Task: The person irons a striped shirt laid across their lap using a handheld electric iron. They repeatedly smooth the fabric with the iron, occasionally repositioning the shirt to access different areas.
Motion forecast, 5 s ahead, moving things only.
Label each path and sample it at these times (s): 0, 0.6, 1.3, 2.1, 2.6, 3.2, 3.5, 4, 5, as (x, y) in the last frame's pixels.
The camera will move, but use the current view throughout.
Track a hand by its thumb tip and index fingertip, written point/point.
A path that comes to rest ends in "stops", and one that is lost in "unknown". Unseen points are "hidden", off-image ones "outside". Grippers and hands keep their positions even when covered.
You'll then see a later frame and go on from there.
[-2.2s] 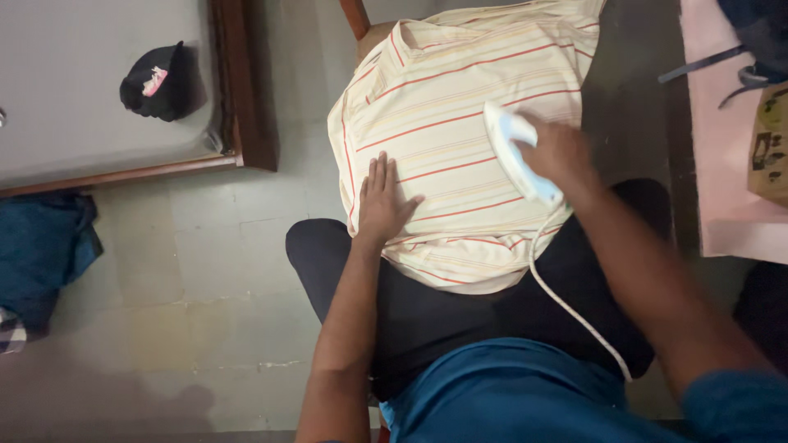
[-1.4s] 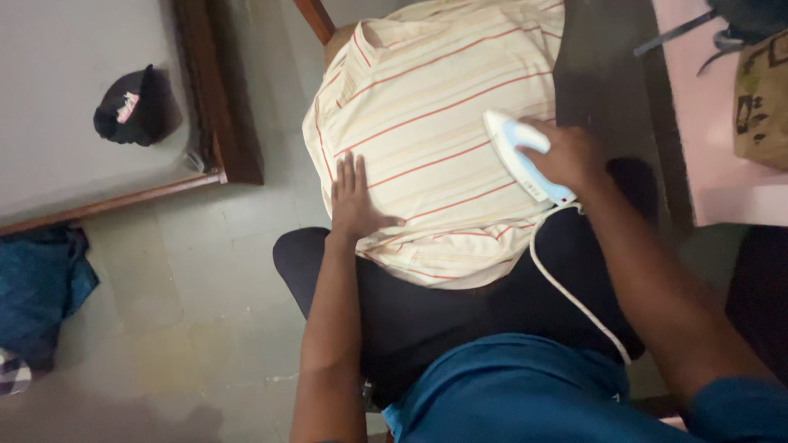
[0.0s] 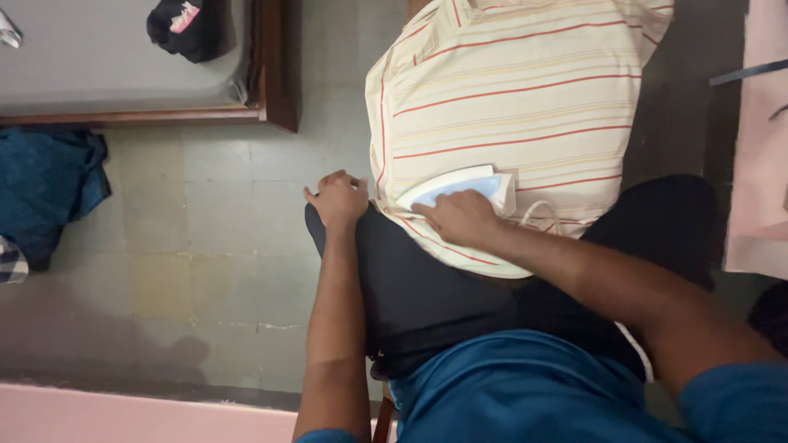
white and blue electric iron: (461, 193) (462, 199) (466, 172) (464, 145) (468, 120) (494, 158) (496, 99) (520, 156) (595, 108)
left hand: (362, 184)/(357, 187) (370, 188)/(368, 189) (372, 183)/(364, 184) (369, 184)/(364, 184) (366, 183)/(361, 185) (364, 183)/(359, 186) (362, 181)/(355, 183) (416, 177)/(403, 146) (465, 202)/(444, 146)
right hand: (430, 221)/(414, 208) (428, 222)/(416, 204) (436, 187)/(427, 165) (451, 141)/(450, 117) (449, 97)/(453, 78) (482, 147)/(480, 122) (485, 77)/(486, 56) (517, 135)/(518, 109) (598, 76)/(606, 55)

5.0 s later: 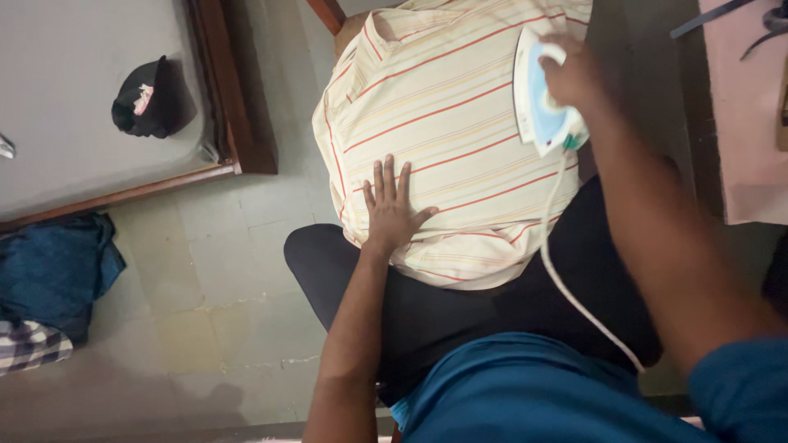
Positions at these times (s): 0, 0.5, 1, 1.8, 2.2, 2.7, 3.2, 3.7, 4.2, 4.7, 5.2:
white and blue electric iron: (544, 94) (554, 160) (558, 89) (526, 79) (511, 173) (433, 208) (522, 194) (421, 212) (512, 196) (422, 203) (401, 181)
left hand: (438, 211)/(405, 163) (439, 212)/(406, 164) (439, 211)/(406, 161) (399, 237)/(366, 200) (385, 226)/(358, 203) (354, 227)/(336, 225) (344, 226)/(339, 227) (340, 231)/(329, 226) stops
right hand: (539, 63)/(542, 40) (549, 135)/(555, 110) (554, 62)/(558, 41) (515, 51)/(520, 27) (499, 161)/(505, 127) (416, 242)/(399, 225) (506, 223)/(490, 198) (402, 250)/(389, 229) (491, 224)/(476, 197) (397, 236)/(382, 217) (374, 203)/(368, 184)

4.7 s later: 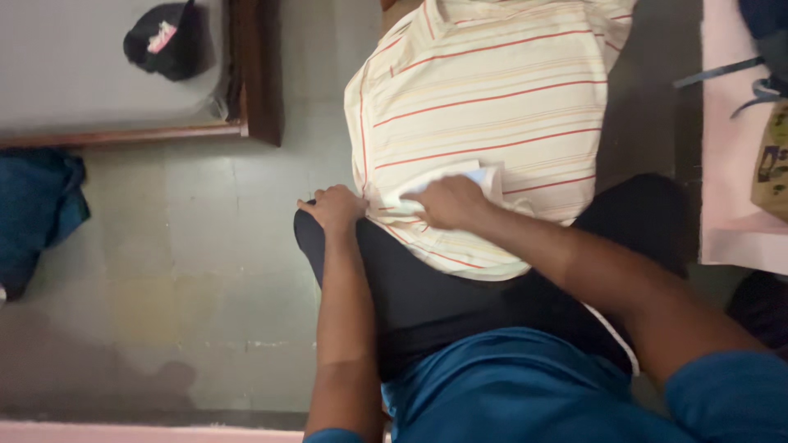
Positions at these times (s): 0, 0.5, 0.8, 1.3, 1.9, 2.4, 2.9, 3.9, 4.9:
white and blue electric iron: (446, 187) (428, 162) (430, 183) (435, 140) (486, 148) (508, 169) (535, 114) (547, 104) (567, 135)
left hand: (357, 202)/(341, 197) (355, 201)/(342, 197) (355, 201)/(343, 196) (354, 196)/(337, 188) (422, 199)/(407, 151) (422, 214)/(402, 150) (421, 214)/(397, 150) (425, 204)/(392, 148) (425, 205)/(391, 150)
right hand: (417, 216)/(402, 196) (398, 180)/(392, 161) (402, 198)/(393, 183) (415, 135)/(416, 110) (472, 130)/(478, 106) (498, 159)/(498, 132) (532, 88)/(536, 66) (552, 76)/(558, 58) (578, 107)/(585, 88)

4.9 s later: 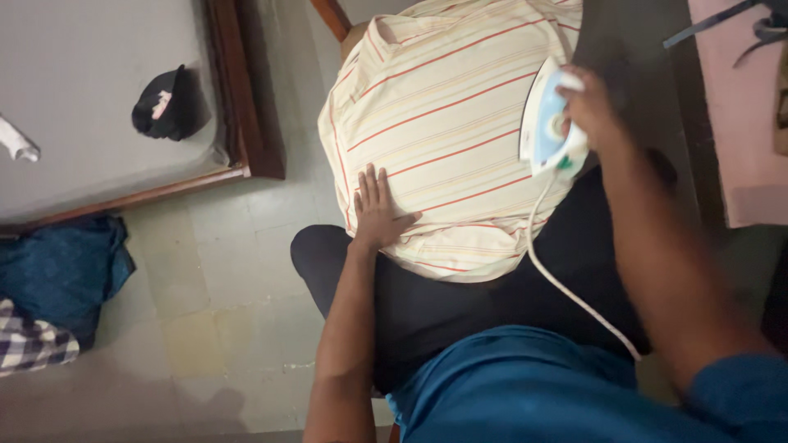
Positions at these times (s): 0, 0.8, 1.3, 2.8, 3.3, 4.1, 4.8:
white and blue electric iron: (552, 121) (551, 125) (516, 119) (484, 190) (439, 111) (448, 219) (504, 205)
left hand: (419, 216)/(378, 170) (421, 217)/(378, 171) (421, 217)/(377, 170) (414, 232)/(358, 173) (410, 231)/(357, 171) (361, 212)/(344, 183) (369, 218)/(338, 190)
right hand: (556, 91)/(561, 69) (536, 103)/(551, 76) (493, 97)/(516, 64) (467, 215)/(450, 189) (426, 112)/(424, 84) (419, 265)/(411, 240) (473, 236)/(462, 221)

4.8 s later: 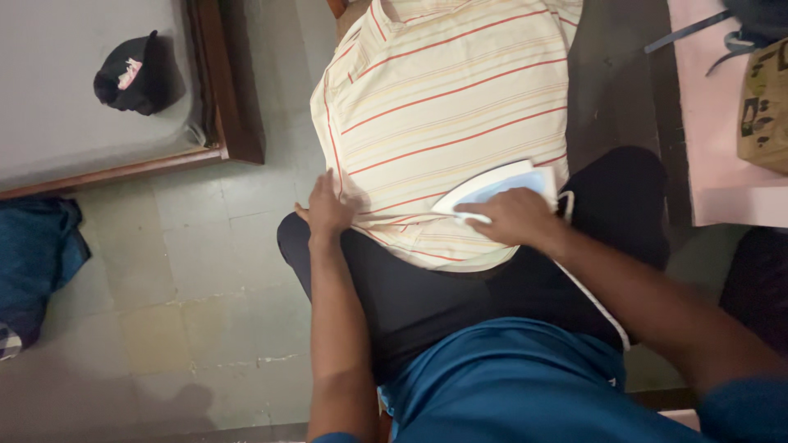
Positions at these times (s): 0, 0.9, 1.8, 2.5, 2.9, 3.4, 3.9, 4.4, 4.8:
white and blue electric iron: (500, 194) (502, 194) (516, 180) (391, 137) (458, 191) (455, 95) (492, 177) (480, 70) (516, 168)
left hand: (358, 201)/(327, 170) (353, 211)/(336, 183) (352, 206)/(340, 189) (343, 203)/(338, 195) (342, 203)/(339, 192) (346, 200)/(323, 176) (430, 201)/(394, 141) (433, 203)/(396, 137) (431, 211)/(393, 140)
right hand: (468, 223)/(457, 209) (470, 225)/(458, 209) (494, 190)/(498, 166) (372, 111)/(371, 97) (439, 210)/(423, 188) (441, 76)/(438, 53) (485, 168)/(480, 136) (478, 42)/(477, 20) (510, 151)/(512, 122)

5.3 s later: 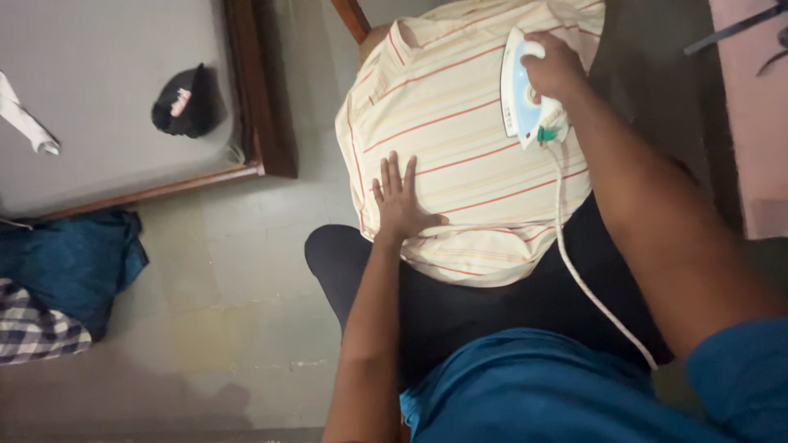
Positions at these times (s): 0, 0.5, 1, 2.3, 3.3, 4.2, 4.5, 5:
white and blue electric iron: (528, 89) (542, 175) (536, 119) (470, 203) (508, 183) (555, 142) (554, 80) (542, 162)
left hand: (446, 225)/(410, 157) (442, 218)/(416, 169) (422, 211)/(403, 195) (404, 218)/(379, 197) (408, 212)/(378, 204) stops
right hand: (525, 63)/(527, 41) (538, 158)/(547, 131) (529, 99)/(546, 75) (452, 232)/(436, 211) (506, 180)/(507, 149) (554, 125)/(565, 94) (559, 51)/(568, 28) (544, 142)/(555, 110)

